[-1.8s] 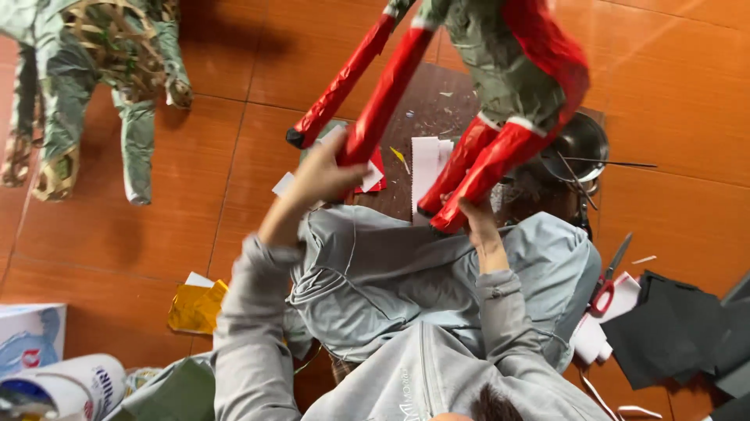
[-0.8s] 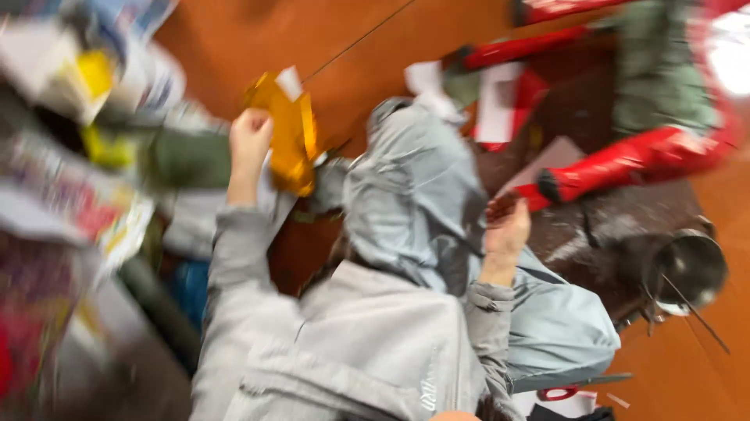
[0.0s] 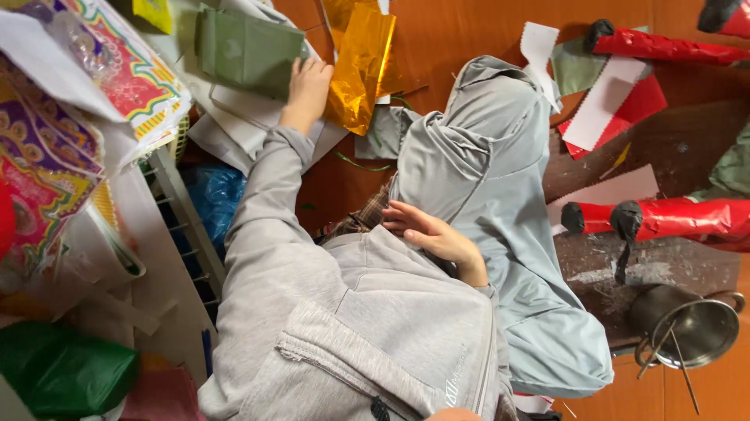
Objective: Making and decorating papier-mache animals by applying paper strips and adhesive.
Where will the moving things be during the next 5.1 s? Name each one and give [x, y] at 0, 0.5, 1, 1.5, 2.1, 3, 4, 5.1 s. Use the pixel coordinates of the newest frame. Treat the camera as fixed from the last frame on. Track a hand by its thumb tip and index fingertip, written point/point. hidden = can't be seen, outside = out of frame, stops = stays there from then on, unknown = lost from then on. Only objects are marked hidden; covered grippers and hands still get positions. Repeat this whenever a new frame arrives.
green paper sheet: [248, 53] [225, 66] [251, 64] [451, 173] [483, 187] [440, 255] [262, 158] [262, 158]
white lined notebook: [252, 103] [290, 104] outside [487, 123] [495, 124] [484, 154] [467, 153] [523, 99]
left hand: [327, 78]/[331, 71] [297, 83]/[302, 85] outside [457, 73]/[464, 66] [462, 140]/[456, 95] [422, 215]/[431, 214] [460, 89]/[460, 67] [446, 52]/[456, 46]
right hand: [405, 236]/[390, 205] [409, 217]/[394, 192] [407, 221]/[398, 199] [505, 222]/[492, 212] [503, 194]/[523, 175] outside [571, 400]/[557, 399] [469, 210]/[475, 190]

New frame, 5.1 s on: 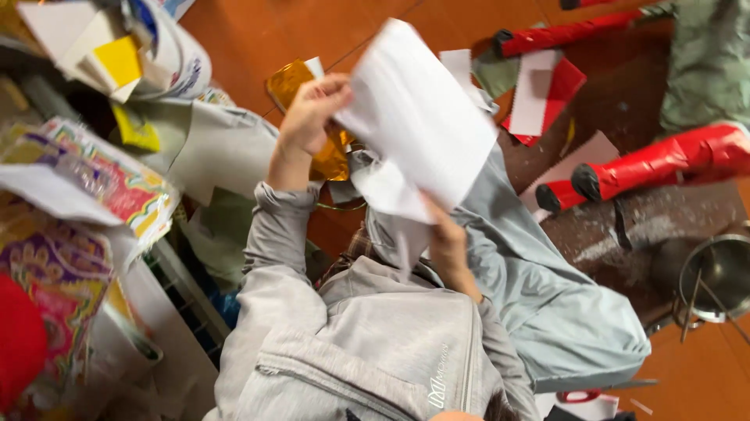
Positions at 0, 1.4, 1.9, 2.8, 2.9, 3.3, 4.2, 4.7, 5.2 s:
red papier-mache horse: [709, 82] [709, 82] [709, 82] [709, 82] [709, 82] [709, 82] [690, 120] [681, 109] [571, 102]
white lined notebook: [416, 115] [231, 73] stops
white notebook page: [396, 205] [594, 298] [530, 254] [424, 270] [448, 312] [481, 236] [471, 144] [466, 136] [505, 146]
left hand: [348, 97]/[356, 89] [462, 243]/[453, 244] [489, 280]/[504, 265] [419, 266]/[419, 263] [439, 276]/[424, 270] [491, 217]/[473, 232] [484, 147]/[472, 150] [479, 141]/[469, 129] [497, 158]/[510, 136]
right hand: [427, 220]/[425, 200] [609, 303]/[620, 296] [545, 259]/[571, 256] [432, 291]/[433, 289] [443, 287]/[436, 287] [507, 232]/[490, 231] [562, 213]/[618, 181] [689, 299]/outside [581, 301]/[615, 269]

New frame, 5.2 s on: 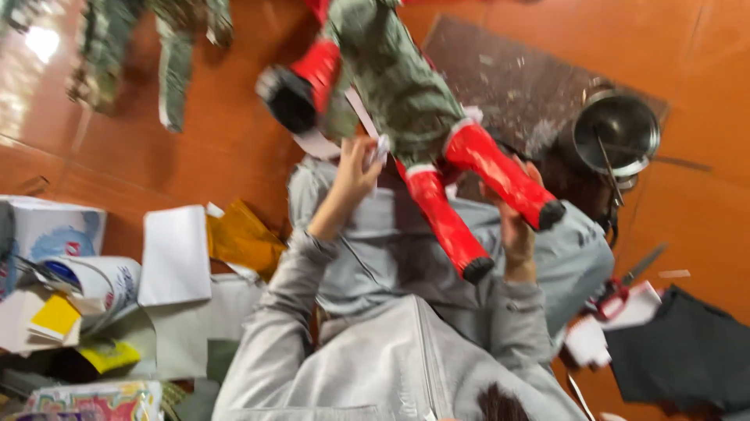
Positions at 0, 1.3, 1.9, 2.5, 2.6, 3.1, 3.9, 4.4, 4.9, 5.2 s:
red papier-mache horse: [398, 82] [382, 81] [383, 69] [384, 81] [385, 71] [393, 92] [385, 85] [384, 81] [397, 91] [402, 88]
black paper strip: [524, 153] [524, 153] [524, 153] [499, 161] [492, 162] [453, 167] hidden hidden hidden hidden
left hand: [381, 162]/[376, 141] [424, 161]/[431, 153] [437, 163]/[436, 154] [439, 167]/[438, 157] [437, 163]/[438, 153] [446, 175]/[446, 171] [426, 155]/[431, 148] [428, 156]/[429, 153] [304, 77]/[307, 72] [347, 81]/[343, 61]
right hand: [518, 215]/[529, 167] [487, 208]/[503, 161] [495, 181]/[512, 148] [495, 177]/[500, 174] [489, 188]/[495, 181] [454, 196]/[451, 178] [464, 194]/[470, 185] [464, 191]/[501, 166] [466, 178]/[509, 152] [459, 176]/[503, 143]

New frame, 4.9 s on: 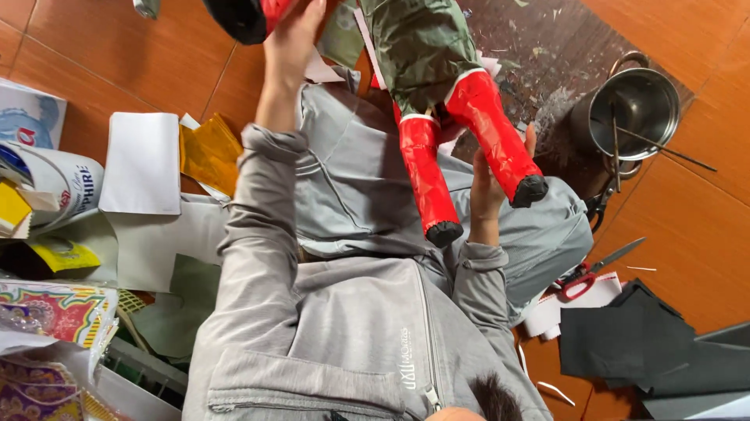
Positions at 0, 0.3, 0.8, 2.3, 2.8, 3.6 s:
red papier-mache horse: [422, 41] [425, 40] [440, 125] [453, 105] stops
left hand: [322, 3]/outside [373, 14]/outside [336, 102]/[345, 83] [257, 25]/[256, 27] [248, 28]/[248, 29] [259, 23]/[252, 29]
right hand: [481, 151]/[532, 130] [476, 147]/[530, 119] [468, 178]/[508, 130] [641, 257]/[657, 212] [639, 194]/[648, 153] [624, 157]/[631, 118]

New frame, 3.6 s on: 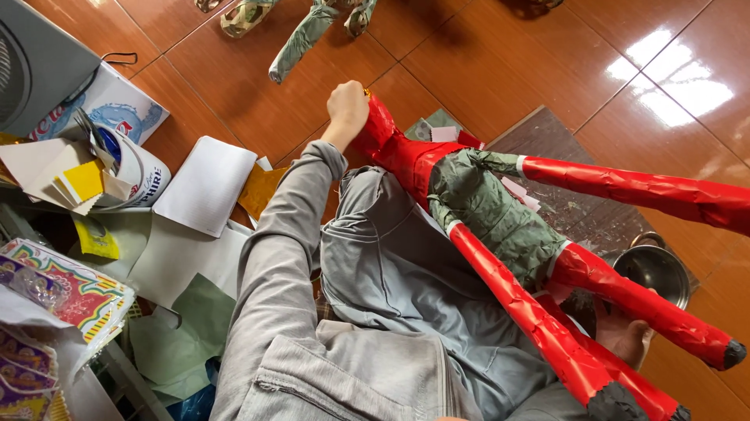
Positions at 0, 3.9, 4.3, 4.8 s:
red papier-mache horse: [498, 220] [492, 183] [465, 70] [496, 67]
left hand: [367, 98]/[359, 99] [459, 181]/[476, 154] [409, 188]/[414, 181] [425, 188]/[428, 183]
right hand: [641, 326]/[651, 294] [686, 315]/[747, 290] [511, 154]/[541, 126] [483, 231]/[487, 225]

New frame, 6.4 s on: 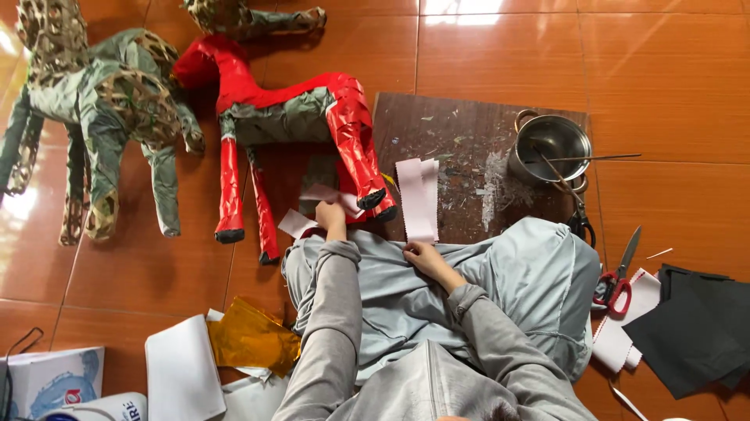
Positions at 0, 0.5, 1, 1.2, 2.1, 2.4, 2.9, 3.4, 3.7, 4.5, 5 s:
white zigzag-edged paper strip: [334, 198] [326, 177] [466, 218] [458, 217] [456, 204] [461, 212] [460, 205] [458, 210] [459, 206] [458, 215] [456, 216]
thin glue brush stick: [561, 179] [561, 179] [561, 179] [566, 164] [563, 173] [548, 195] [479, 214] [474, 225] [490, 254] [490, 234] [471, 208]
left hand: [334, 194]/[332, 198] [321, 174]/[326, 179] [450, 233]/[453, 229] [443, 233]/[451, 224] [454, 216]/[451, 199] [454, 209]/[453, 197] [456, 222]/[457, 212] [451, 223]/[456, 222] [447, 219]/[451, 220] [446, 224]/[451, 226] [445, 227]/[449, 229]
right hand: [403, 252]/[402, 251] [406, 245]/[404, 245] [484, 199]/[477, 189] [558, 175]/[561, 169] [573, 199]/[565, 197] [554, 231]/[546, 224] [506, 233]/[497, 220] [499, 248]/[491, 231] [509, 276]/[504, 267] [515, 272]/[508, 248] [493, 239]/[490, 215]

